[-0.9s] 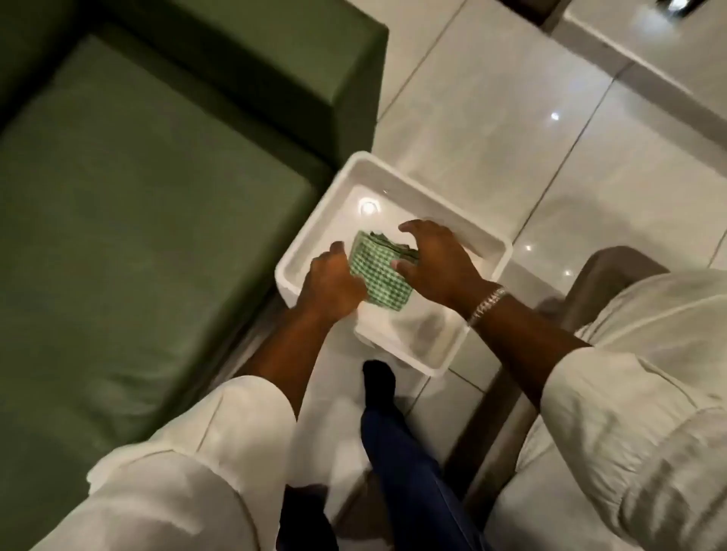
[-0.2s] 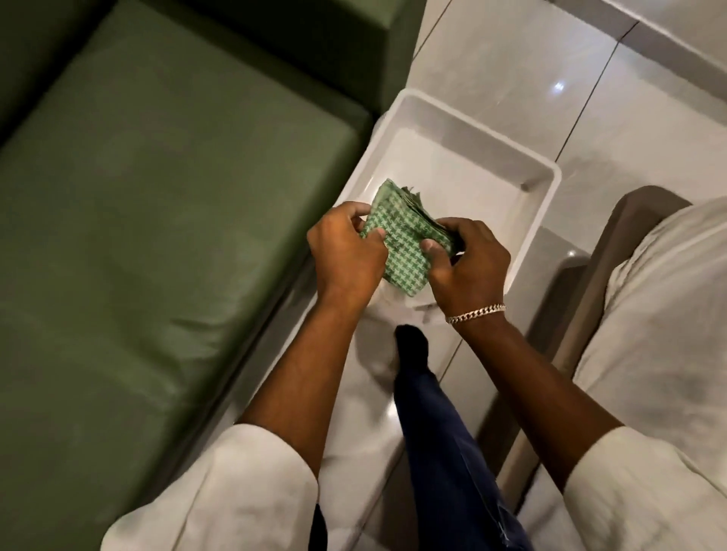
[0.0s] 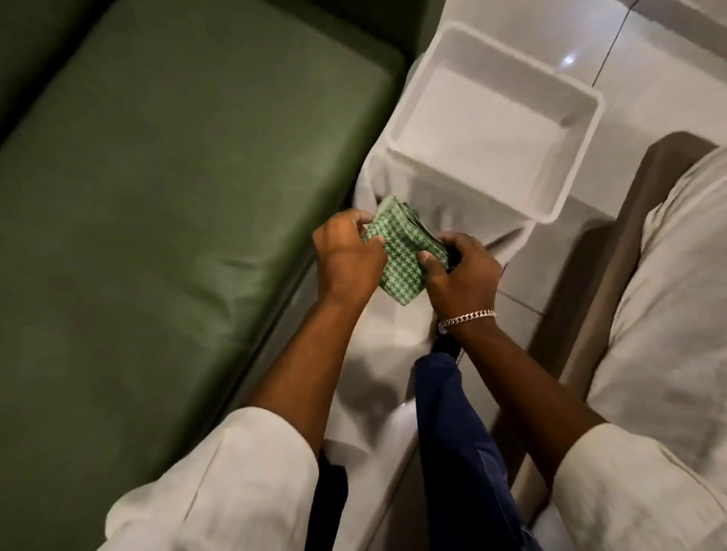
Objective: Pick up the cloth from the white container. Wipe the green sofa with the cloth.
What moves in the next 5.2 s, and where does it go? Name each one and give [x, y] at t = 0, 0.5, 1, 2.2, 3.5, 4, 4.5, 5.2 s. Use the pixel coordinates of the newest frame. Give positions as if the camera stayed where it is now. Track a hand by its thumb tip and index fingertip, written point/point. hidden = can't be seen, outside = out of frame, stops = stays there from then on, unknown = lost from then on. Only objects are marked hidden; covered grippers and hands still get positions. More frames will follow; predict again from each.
green checkered cloth: [403, 249] [311, 357] [277, 346] [291, 336] [307, 299] [312, 295] [324, 275] [330, 258]
left hand: [378, 237]/[379, 225] [291, 353]/[296, 344] [281, 351]/[287, 327] [286, 321]/[295, 286] [305, 294]/[315, 257] [320, 271]/[327, 234] [321, 265]/[332, 229] [321, 261]/[333, 227]
right hand: [426, 253]/[434, 241] [321, 363]/[325, 356] [273, 355]/[283, 342] [273, 335]/[292, 313] [301, 295]/[315, 277] [304, 290]/[319, 273] [311, 271]/[329, 254] [324, 251]/[334, 234]

